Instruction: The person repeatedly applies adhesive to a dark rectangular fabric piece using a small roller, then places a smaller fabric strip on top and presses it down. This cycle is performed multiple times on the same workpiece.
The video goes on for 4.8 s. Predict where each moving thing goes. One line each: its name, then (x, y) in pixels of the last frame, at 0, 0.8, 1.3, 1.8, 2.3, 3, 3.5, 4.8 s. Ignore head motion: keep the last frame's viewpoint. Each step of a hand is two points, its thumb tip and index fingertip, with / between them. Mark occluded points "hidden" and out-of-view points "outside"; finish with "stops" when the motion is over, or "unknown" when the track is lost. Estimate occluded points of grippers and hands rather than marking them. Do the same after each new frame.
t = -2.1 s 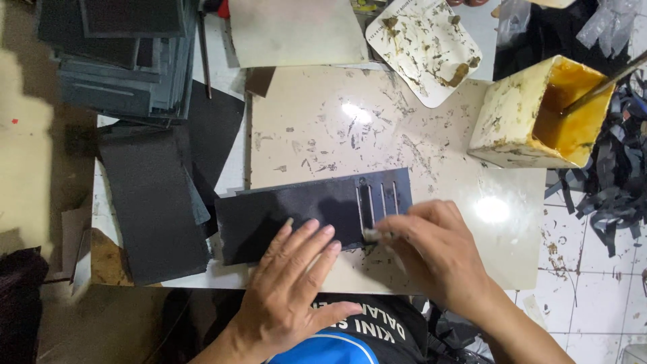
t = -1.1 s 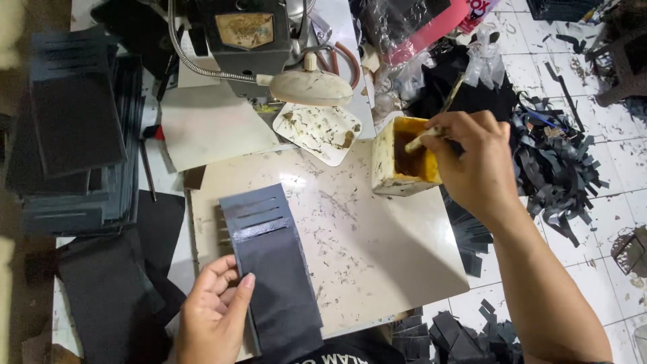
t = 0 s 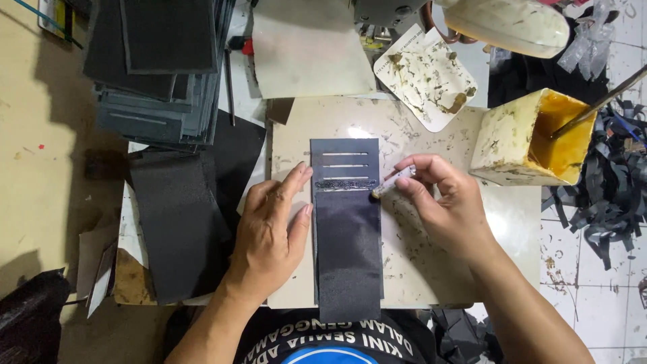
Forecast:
dark slotted wallet panel with lining: (347, 224) (347, 224) (347, 224) (347, 224) (347, 224) (347, 224) (347, 228) (349, 206)
small white glue applicator stick: (393, 182) (429, 241) (337, 188) (340, 229) (436, 212) (396, 112) stops
left hand: (309, 205)/(307, 163) (303, 197)/(302, 157) (297, 197)/(297, 159) (297, 197)/(299, 158) (302, 199)/(288, 171) (315, 334)/(315, 310) (328, 307)/(331, 304) (329, 202)/(313, 214)
right hand: (397, 178)/(396, 165) (438, 252)/(436, 231) (344, 195)/(341, 179) (345, 237)/(339, 222) (447, 227)/(458, 219) (398, 137)/(396, 123) (401, 161)/(406, 139) (379, 193)/(399, 172)

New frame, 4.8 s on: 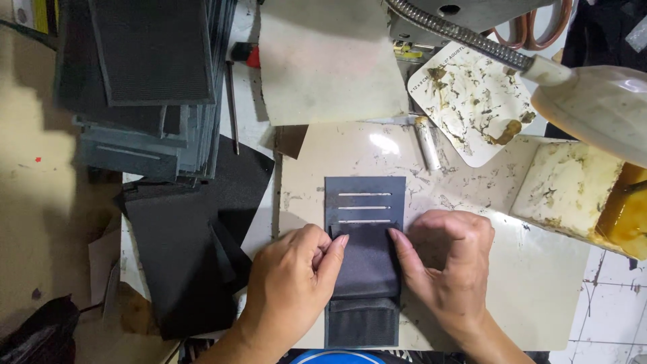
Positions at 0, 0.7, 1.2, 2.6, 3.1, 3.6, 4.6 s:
dark slotted wallet panel with lining: (364, 262) (363, 265) (365, 268) (359, 279) (359, 279) (359, 279) (349, 348)
small white glue applicator stick: (428, 145) (428, 145) (428, 145) (428, 145) (428, 145) (428, 145) (439, 156)
left hand: (340, 244)/(322, 260) (336, 244)/(317, 244) (352, 280)/(343, 244) (411, 343)/(393, 247) outside (245, 347)/(254, 313) (329, 337)/(342, 305)
right hand: (399, 232)/(426, 218) (397, 232)/(437, 192) (392, 220)/(438, 170) (404, 217)/(424, 168) (403, 220)/(417, 178) (277, 285)/(285, 195) (425, 179)/(426, 165)

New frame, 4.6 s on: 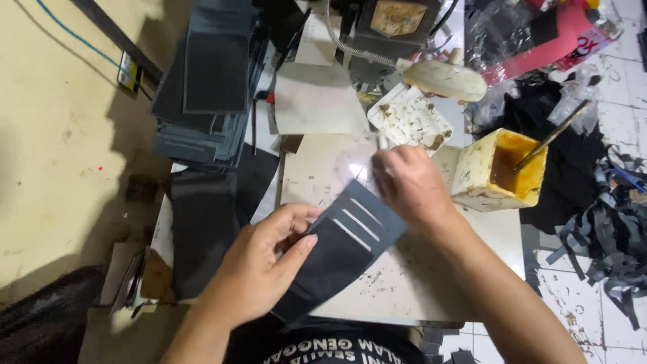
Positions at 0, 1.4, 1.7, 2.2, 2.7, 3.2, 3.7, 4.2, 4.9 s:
small white glue applicator stick: (384, 148) (498, 167) (515, 171) (426, 227) (372, 211) (373, 249) (371, 263) (369, 259) (371, 251)
left hand: (315, 245)/(322, 218) (313, 237)/(299, 177) (317, 274)/(304, 224) (356, 317)/(333, 257) stops
right hand: (380, 169)/(378, 157) (499, 163)/(504, 154) (525, 166)/(521, 160) (427, 236)/(428, 215) (375, 215)/(368, 204) (377, 257)/(369, 249) (376, 281)/(366, 260) (370, 287)/(365, 263) (367, 277)/(365, 248)

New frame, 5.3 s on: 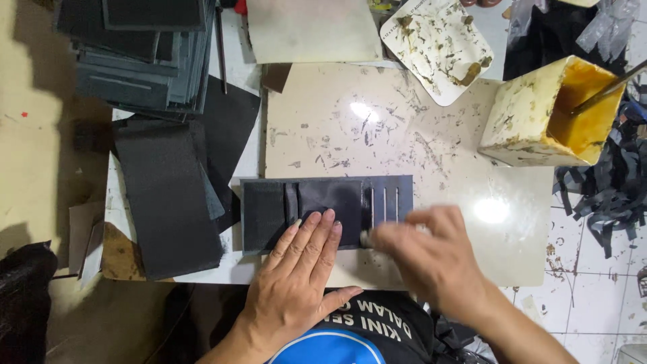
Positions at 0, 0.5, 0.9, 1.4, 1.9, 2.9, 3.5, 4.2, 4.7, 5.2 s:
dark slotted wallet panel with lining: (328, 214) (323, 220) (317, 221) (331, 216) (329, 213) (325, 212) (328, 208) (362, 215) (341, 215) (349, 203)
small white glue applicator stick: (376, 238) (605, 110) (575, 112) (468, 200) (387, 177) (389, 197) (380, 223) (640, 146) (565, 112) (559, 192)
left hand: (360, 290)/(335, 226) (354, 296)/(328, 235) (347, 296)/(322, 239) (361, 290)/(336, 233) (360, 289)/(334, 231) (352, 283)/(331, 220) (337, 222)/(332, 164) (328, 213)/(333, 189) (312, 217)/(307, 179) (362, 288)/(351, 233)
right hand: (382, 242)/(371, 239) (627, 107)/(625, 96) (584, 109)/(587, 98) (470, 204)/(472, 185) (388, 180)/(382, 167) (391, 199)/(384, 190) (380, 232)/(374, 219) outside (565, 113)/(573, 98) (578, 194)/(566, 176)

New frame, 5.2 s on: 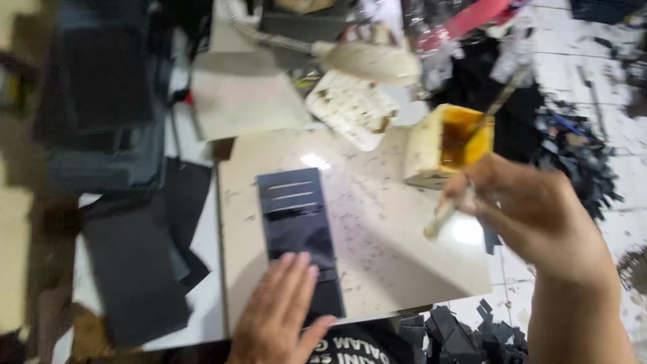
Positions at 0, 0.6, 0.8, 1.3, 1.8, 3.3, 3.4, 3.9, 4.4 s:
small white glue applicator stick: (447, 211) (341, 200) (347, 220) (369, 231) (297, 214) (332, 139) (333, 140) (334, 147) (334, 147)
black fabric lining strip: (134, 271) (134, 271) (134, 271) (134, 271) (134, 271) (134, 271) (134, 271) (144, 273) (260, 304)
left hand: (331, 324)/(311, 273) (342, 327)/(323, 275) (343, 321)/(322, 270) (323, 321)/(307, 294) (324, 324)/(312, 306) (316, 330)/(309, 316) (315, 330)/(308, 317) (182, 283)/(164, 260) (302, 339)/(303, 331)
right hand: (463, 210)/(454, 197) (346, 201)/(339, 187) (351, 220)/(342, 213) (377, 232)/(376, 216) (304, 220)/(291, 208) (335, 172)/(331, 158) (341, 176)/(336, 161) (372, 199)/(352, 183) (287, 307)/(280, 294)

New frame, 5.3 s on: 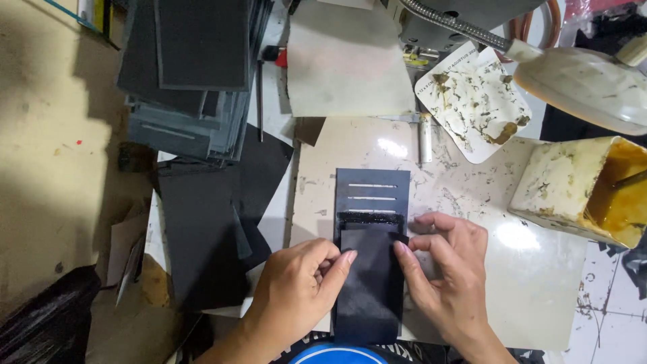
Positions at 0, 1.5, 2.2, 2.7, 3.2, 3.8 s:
black fabric lining strip: (369, 283) (366, 268) (371, 273) (370, 271) (364, 274) (364, 274)
left hand: (349, 259)/(334, 274) (344, 242)/(327, 258) (354, 254)/(351, 224) (332, 236)/(344, 208) (326, 226)/(337, 203) (304, 251)/(287, 203)
right hand: (397, 253)/(406, 250) (391, 226)/(432, 178) (357, 214)/(410, 157) (390, 212)/(457, 161) (336, 269)/(373, 192) (368, 153)/(353, 88)

